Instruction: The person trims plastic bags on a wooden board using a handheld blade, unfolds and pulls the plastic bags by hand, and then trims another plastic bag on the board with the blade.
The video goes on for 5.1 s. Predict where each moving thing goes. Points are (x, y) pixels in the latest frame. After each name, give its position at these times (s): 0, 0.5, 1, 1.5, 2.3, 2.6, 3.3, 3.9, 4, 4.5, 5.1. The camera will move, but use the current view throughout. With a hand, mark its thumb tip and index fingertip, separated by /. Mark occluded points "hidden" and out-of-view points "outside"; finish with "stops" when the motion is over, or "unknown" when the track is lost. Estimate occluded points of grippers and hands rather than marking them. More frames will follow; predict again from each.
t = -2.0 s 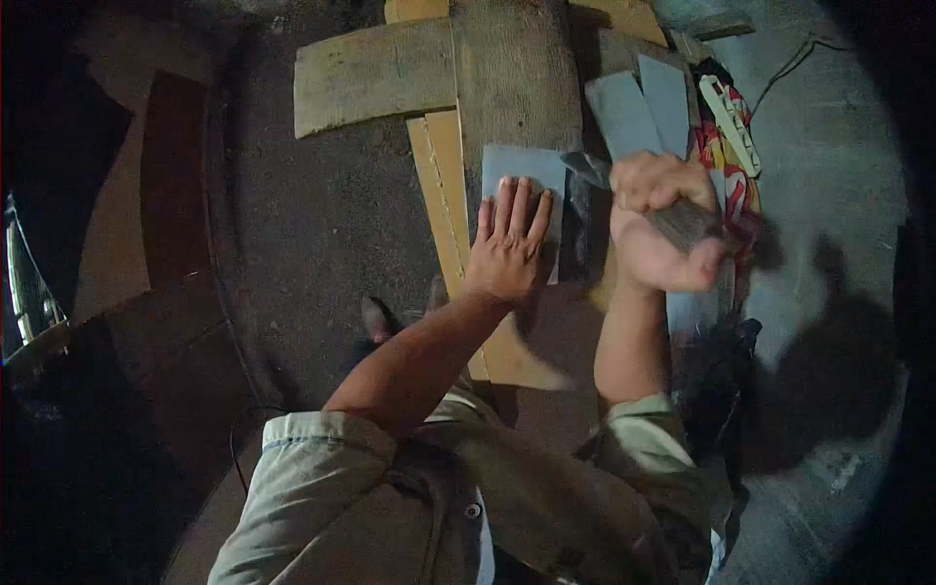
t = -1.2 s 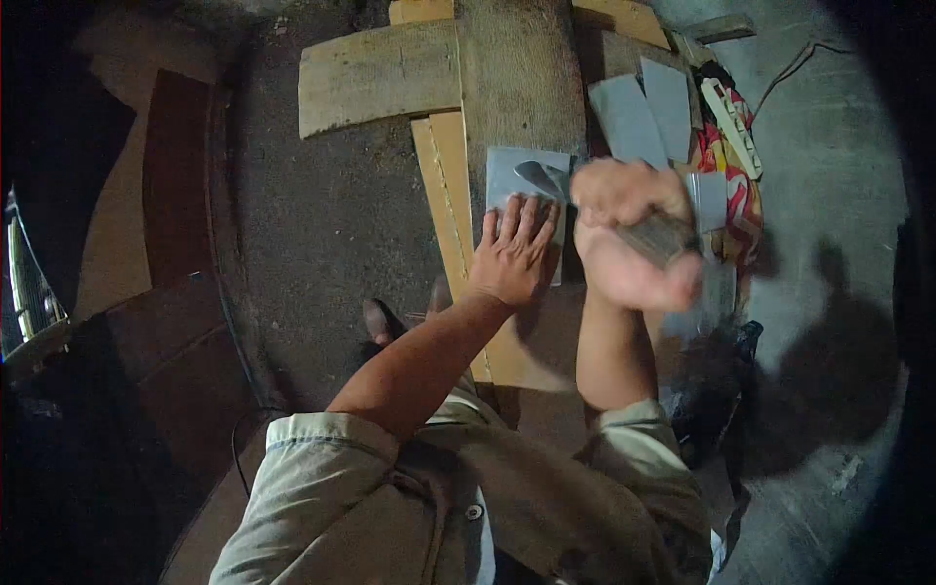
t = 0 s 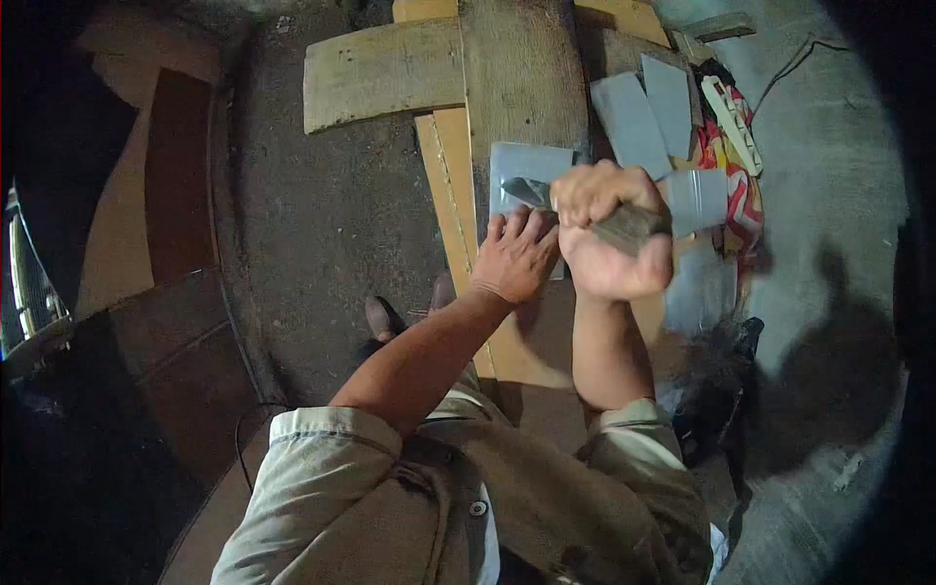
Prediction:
wooden-handled knife: (582, 209) (638, 219) (640, 234) (583, 230) (638, 260) (577, 261) (645, 271) (639, 282) (629, 294) (587, 263) (642, 273)
left hand: (550, 252)/(554, 223) (556, 249)/(558, 222) (542, 281)/(551, 256) (542, 283)/(549, 254) (543, 280)/(555, 255) (542, 283)/(551, 256) (540, 277)/(555, 249) (515, 324)/(543, 277) (519, 318)/(542, 270) (515, 311)/(542, 264) (520, 308)/(541, 258)
right hand: (675, 268)/(601, 209) (720, 292)/(656, 221) (705, 299)/(651, 237) (673, 296)/(603, 240) (715, 328)/(655, 267) (659, 325)/(588, 266) (719, 333)/(658, 271) (716, 357)/(664, 287) (716, 385)/(661, 307) (680, 332)/(612, 260) (720, 348)/(665, 283)

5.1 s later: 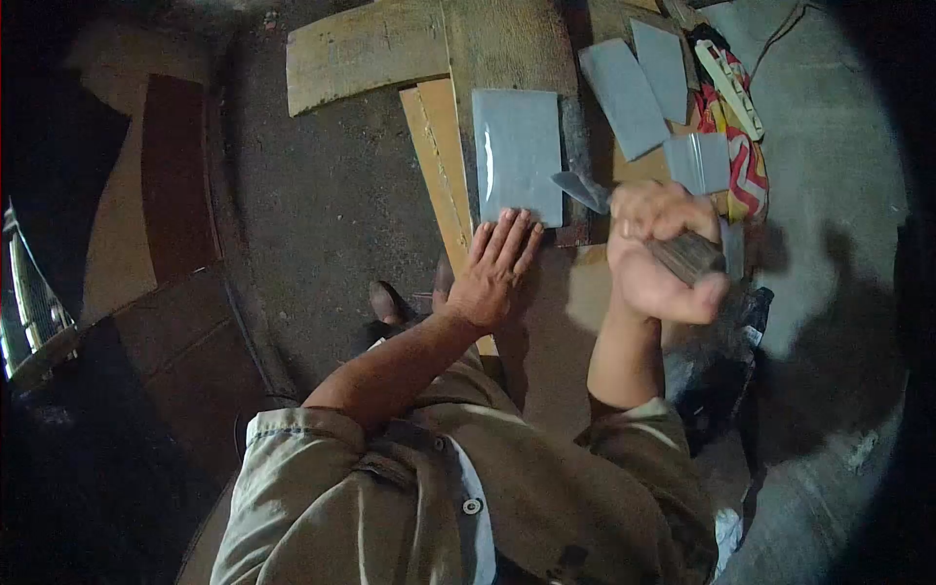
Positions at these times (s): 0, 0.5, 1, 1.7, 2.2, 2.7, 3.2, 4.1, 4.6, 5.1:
wooden-handled knife: (638, 224) (591, 259) (621, 248) (611, 265) (584, 264) (622, 253) (640, 264) (568, 282) (619, 273) (606, 267)
left hand: (518, 277)/(536, 224) (517, 286)/(534, 230) (520, 280)/(538, 225) (526, 283)/(534, 238) (516, 291)/(526, 256) (519, 279)/(533, 239) (525, 279)/(538, 235) (495, 196)/(506, 149) unknown
right hand: (728, 304)/(663, 234) (700, 364)/(620, 284) (712, 330)/(636, 253) (696, 360)/(635, 283) (684, 356)/(609, 283) (707, 319)/(638, 261) (714, 323)/(656, 262) (667, 350)/(593, 291) (701, 345)/(643, 282) (689, 333)/(626, 276)

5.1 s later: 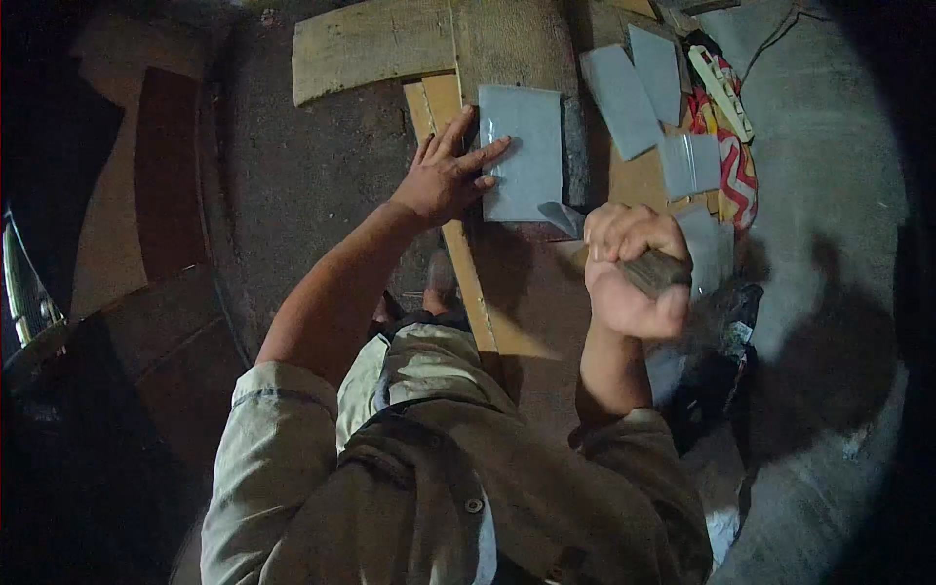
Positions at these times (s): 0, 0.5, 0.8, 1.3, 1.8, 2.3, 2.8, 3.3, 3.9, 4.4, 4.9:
wooden-handled knife: (614, 247) (576, 254) (579, 234) (581, 163) (568, 105) (600, 200) (618, 233) (668, 243) (658, 278) (650, 299) (650, 299)
flat stack of clear plastic bags: (522, 154) (526, 153) (528, 156) (526, 158) (530, 159) (528, 175) (563, 202) (628, 90) stops
left hand: (492, 181)/(508, 143) (493, 184)/(481, 123) (486, 196)/(466, 135) (488, 198)/(467, 135) (485, 196)/(466, 132) (495, 213)/(496, 160) (516, 267)/(544, 216) unknown
right hand: (695, 306)/(632, 257) (658, 342)/(586, 277) (660, 298)/(590, 242) (672, 203)/(588, 154) (667, 117)/(569, 85) (581, 192)/(616, 180) (606, 234)/(623, 233) (621, 176)/(656, 146) (621, 240)/(648, 231) (717, 168)/(734, 166) (704, 167)/(716, 167)

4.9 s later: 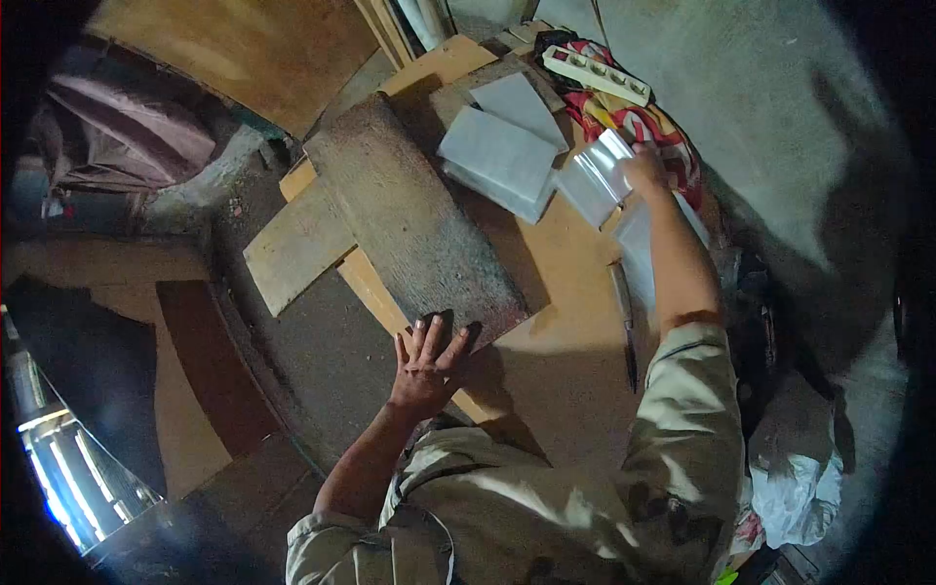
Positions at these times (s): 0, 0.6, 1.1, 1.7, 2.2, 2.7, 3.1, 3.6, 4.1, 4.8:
bundle of long clear plastic bags: (598, 177) (627, 198) (381, 397) (237, 409) (275, 453) (279, 505) (285, 495) (320, 474) (377, 459) (374, 477)
left hand: (462, 377)/(467, 333) (465, 382)/(460, 338) (321, 412)/(367, 393) (215, 423)/(230, 412) (237, 457)/(256, 439) (259, 479)/(276, 459) (261, 480)/(276, 464) (282, 458)/(319, 442) (325, 450)/(365, 451) (351, 480)/(369, 463)
right hand: (621, 162)/(634, 151) (645, 203)/(654, 186) (407, 429)/(403, 415) (269, 427)/(270, 393) (330, 478)/(323, 465) (335, 581)/(317, 583) (346, 560)/(321, 566) (359, 534)/(360, 533) (387, 496)/(394, 494) (385, 493)/(384, 479)

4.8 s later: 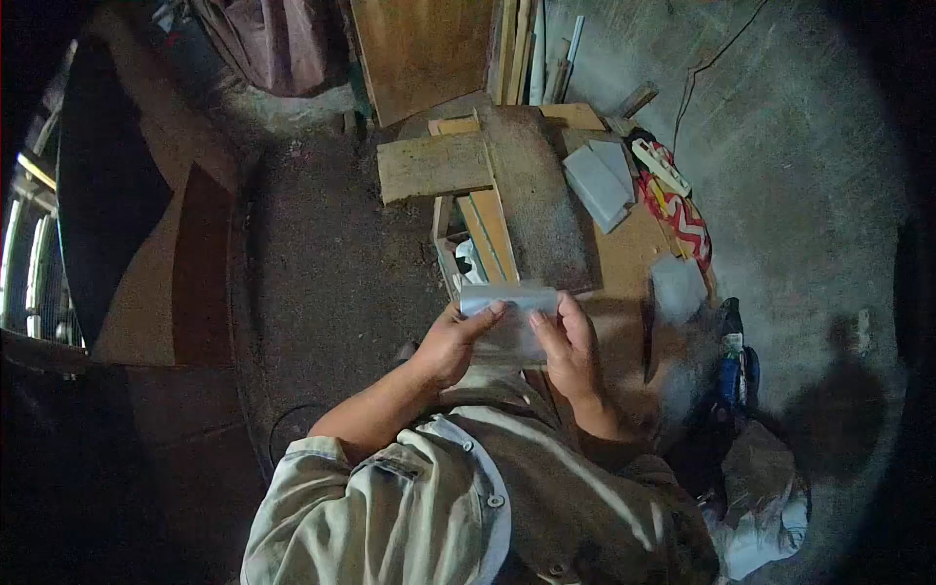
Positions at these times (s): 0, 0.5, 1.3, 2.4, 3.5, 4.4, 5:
bundle of long clear plastic bags: (507, 314) (462, 288) (488, 279) (477, 273) (483, 280) (506, 328) (510, 298)
left hand: (494, 304)/(504, 303) (408, 248)/(425, 243) (454, 249)/(470, 250) (385, 240)/(427, 231) (380, 266)/(372, 246) (394, 304)/(391, 298) (419, 281)/(428, 262)
right hand: (535, 314)/(534, 305) (541, 346)/(548, 323) (524, 307)/(537, 282) (527, 307)/(529, 284) (606, 324)/(606, 303) (653, 320)/(645, 317) (599, 316)/(614, 282)

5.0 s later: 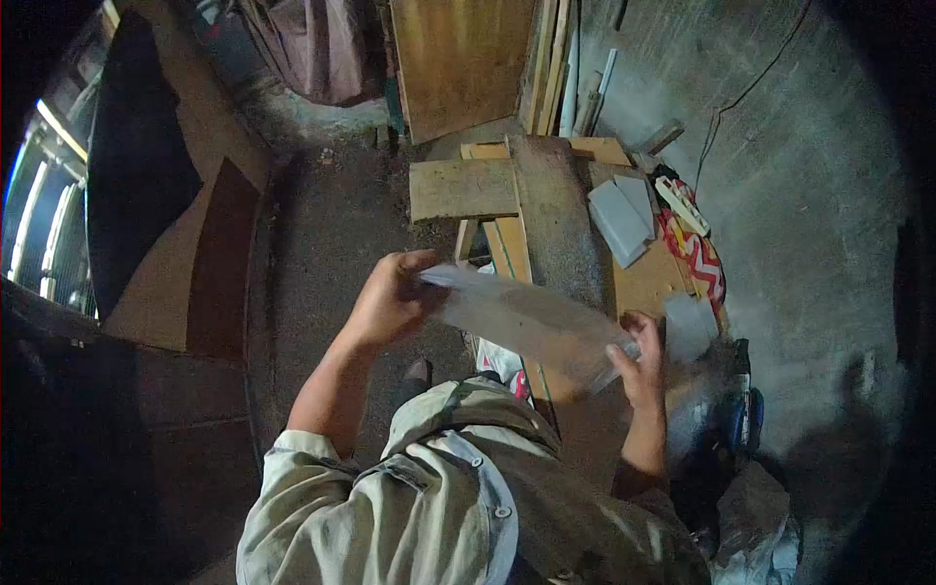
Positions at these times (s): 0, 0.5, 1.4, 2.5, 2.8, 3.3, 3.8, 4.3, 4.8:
bundle of long clear plastic bags: (526, 322) (498, 340) (515, 281) (457, 251) (472, 257) (477, 237) (451, 215) (463, 208) (444, 190)
left hand: (443, 298)/(452, 280) (480, 293)/(494, 283) (515, 292)/(522, 285) (403, 209)/(413, 194) (385, 204)/(404, 195) (450, 208)/(444, 193) (412, 199)/(416, 182) (421, 180)/(427, 169) (417, 181)/(437, 154)
right hand: (610, 347)/(626, 315) (515, 329)/(523, 293) (549, 277)/(543, 272) (549, 344)/(563, 318) (580, 340)/(580, 316) (489, 375)/(473, 351) (531, 305)/(557, 271) (601, 272)/(602, 263) (559, 262)/(587, 224)

